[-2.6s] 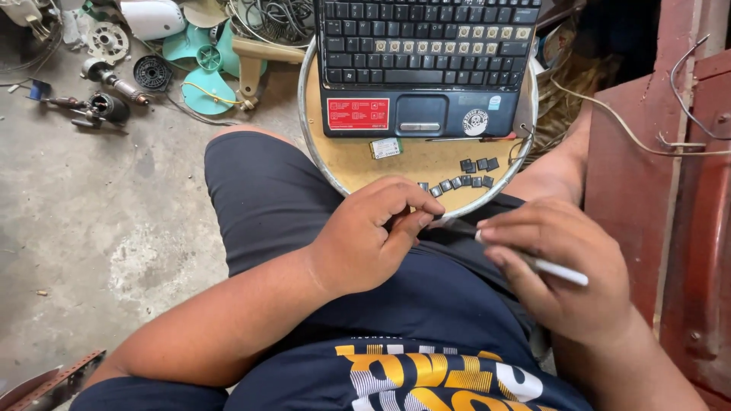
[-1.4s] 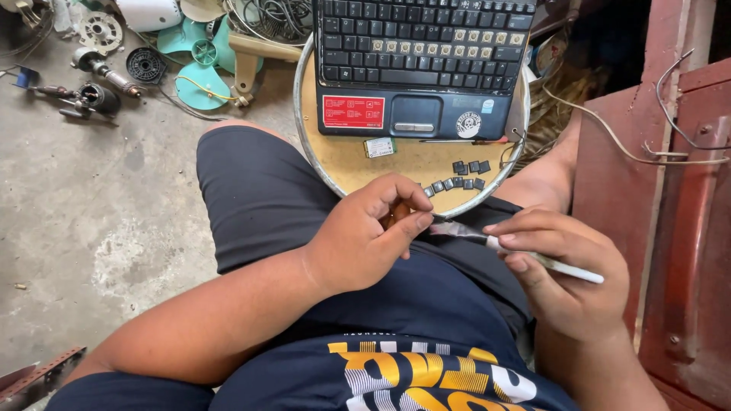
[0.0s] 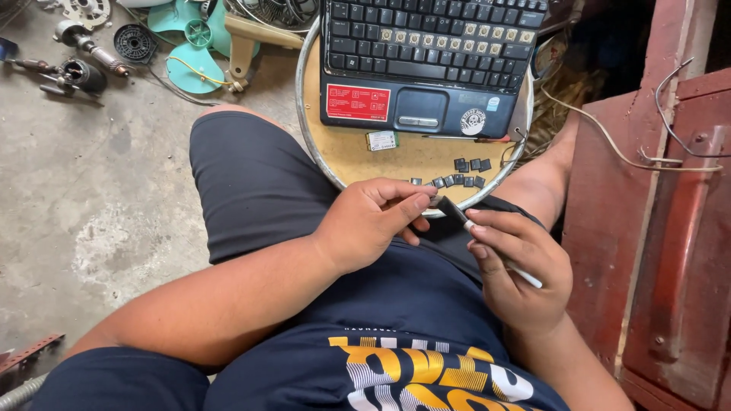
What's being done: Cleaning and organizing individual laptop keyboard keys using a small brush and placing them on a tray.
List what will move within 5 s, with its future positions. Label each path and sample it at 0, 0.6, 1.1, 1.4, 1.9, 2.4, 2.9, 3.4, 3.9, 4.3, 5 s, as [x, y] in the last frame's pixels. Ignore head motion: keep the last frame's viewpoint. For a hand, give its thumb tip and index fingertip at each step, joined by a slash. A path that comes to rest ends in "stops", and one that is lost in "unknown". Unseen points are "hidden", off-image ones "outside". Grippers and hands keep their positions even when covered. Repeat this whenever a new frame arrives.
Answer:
small white-handled brush: [485, 241] [474, 245] [483, 245] [474, 240] [464, 239] [495, 193] [508, 187] [498, 122] [417, 51] [412, 53] [423, 35]
black laptop keycap: [434, 199] [430, 192] [427, 190] [428, 189] [424, 185] [420, 174] [447, 166] [391, 60] [378, 55] stops
left hand: [427, 198]/[432, 191] [425, 186]/[431, 176] [426, 186]/[433, 180] [421, 188]/[435, 193] [417, 182]/[429, 185] [413, 172]/[424, 172] [439, 169]/[444, 165] [384, 71]/[394, 65] [365, 69]/[382, 62] stops
right hand: [473, 237]/[472, 229] [465, 248]/[460, 241] [471, 246]/[469, 240] [469, 253]/[461, 240] [461, 242]/[455, 228] [506, 194]/[511, 186] [514, 186]/[507, 181] [486, 117]/[497, 126] [415, 55]/[414, 60] [408, 53]/[411, 64] [414, 33]/[418, 38]

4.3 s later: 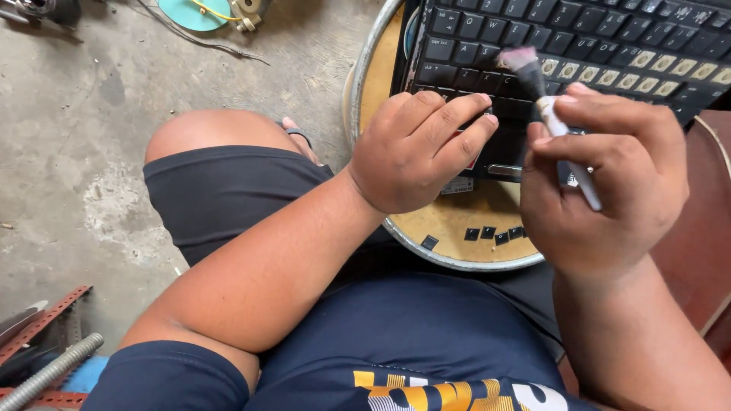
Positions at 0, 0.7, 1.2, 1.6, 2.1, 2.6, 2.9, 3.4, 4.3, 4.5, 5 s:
small white-handled brush: [554, 123] [579, 94] [560, 83] [584, 55] [593, 96] [597, 91] [696, 117] [635, 221] [574, 74] [564, 73] [563, 84]
black laptop keycap: [489, 111] [488, 107] [483, 108] [480, 108] [479, 108] [490, 108] [529, 143] [603, 208] [520, 58] [515, 50] [518, 48]
left hand: [476, 129]/[493, 120] [474, 124]/[492, 117] [463, 124]/[490, 115] [464, 121]/[490, 115] [462, 117]/[488, 115] [469, 113]/[489, 113] [483, 119]/[487, 102] [585, 222]/[609, 192] [482, 66]/outside [484, 61]/outside [493, 61]/outside
right hand: [544, 116]/[549, 143] [560, 82]/[572, 101] [543, 70]/[549, 102] [557, 44]/[573, 73] [564, 78]/[589, 101] [575, 68]/[601, 88] [696, 98]/[718, 110] [589, 191]/[581, 181] [531, 59]/[524, 53] [526, 49]/[518, 41] [528, 46]/[529, 40]

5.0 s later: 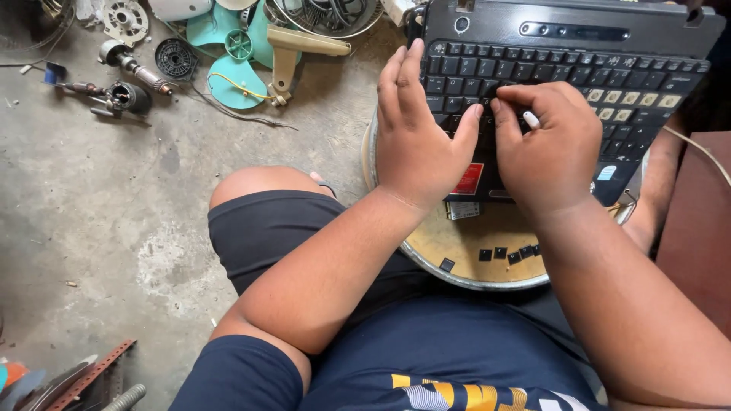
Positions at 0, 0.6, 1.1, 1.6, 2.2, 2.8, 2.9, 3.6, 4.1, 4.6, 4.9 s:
small white-handled brush: [532, 121] [528, 123] [530, 116] [527, 112] [622, 239] [648, 276] [629, 270] [600, 264] [635, 321] [641, 341] [643, 352]
black laptop keycap: [485, 255] [485, 255] [485, 255] [485, 255] [485, 255] [485, 255] [485, 255] [485, 247] [544, 278] [543, 293] [537, 291]
left hand: [475, 110]/[415, 46] [475, 110]/[417, 46] [473, 112]/[412, 46] [466, 108]/[411, 47] [481, 103]/[413, 45] [475, 132]/[442, 95] [497, 192]/[498, 166] [477, 254]/[477, 247] [542, 285]/[542, 268] [535, 296]/[543, 284] [533, 290]/[535, 278]
right hand: [500, 97]/[499, 93] [497, 99]/[506, 107] [495, 102]/[502, 106] [494, 101]/[500, 107] [586, 202]/[588, 202] outside/[646, 256] [714, 270]/[624, 256] [670, 256]/[591, 250] [597, 306]/[618, 322] [608, 322]/[622, 337] [612, 333]/[626, 347]

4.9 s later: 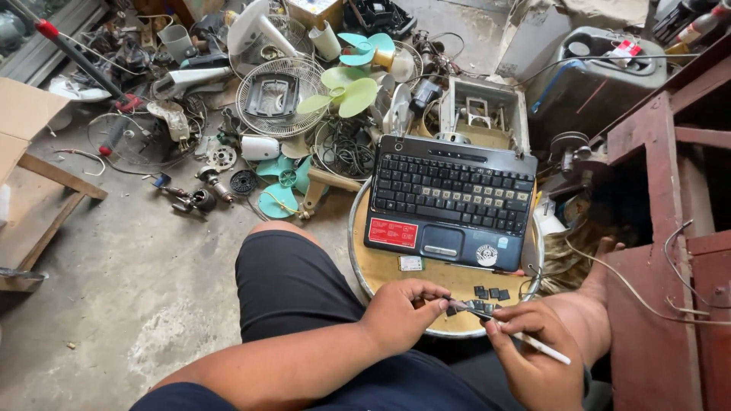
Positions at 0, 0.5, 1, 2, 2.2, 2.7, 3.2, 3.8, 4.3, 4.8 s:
small white-handled brush: [512, 332] [512, 316] [507, 316] [513, 309] [514, 308] [522, 310] [516, 315] [523, 317] [511, 322] [498, 324]
right hand: [490, 318]/[500, 329] [503, 311]/[512, 310] [497, 309]/[506, 311] [512, 300]/[519, 306] [507, 300]/[517, 306] [506, 294]/[519, 300] [490, 300]/[503, 312] [497, 296]/[508, 316] [489, 299]/[498, 321] [489, 303]/[506, 322]

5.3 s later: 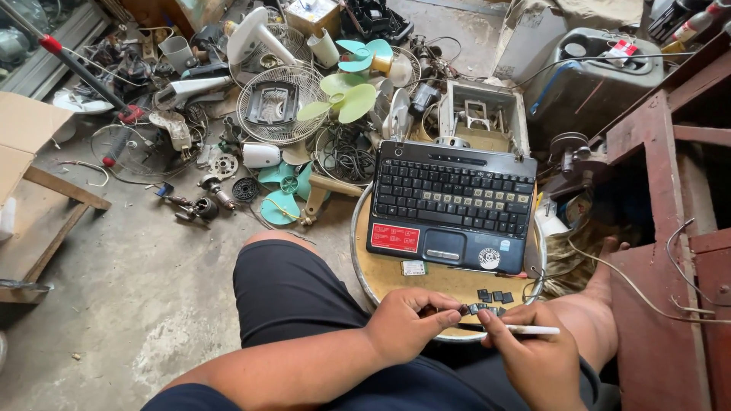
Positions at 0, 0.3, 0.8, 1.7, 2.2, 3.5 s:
small white-handled brush: [503, 329] [517, 332] [514, 336] [519, 336] [512, 346] [518, 332]
right hand: [492, 307]/[508, 329] [488, 317]/[507, 326] [486, 329]/[502, 338] [490, 325]/[507, 340] [486, 336]/[505, 345] [489, 328]/[508, 340]

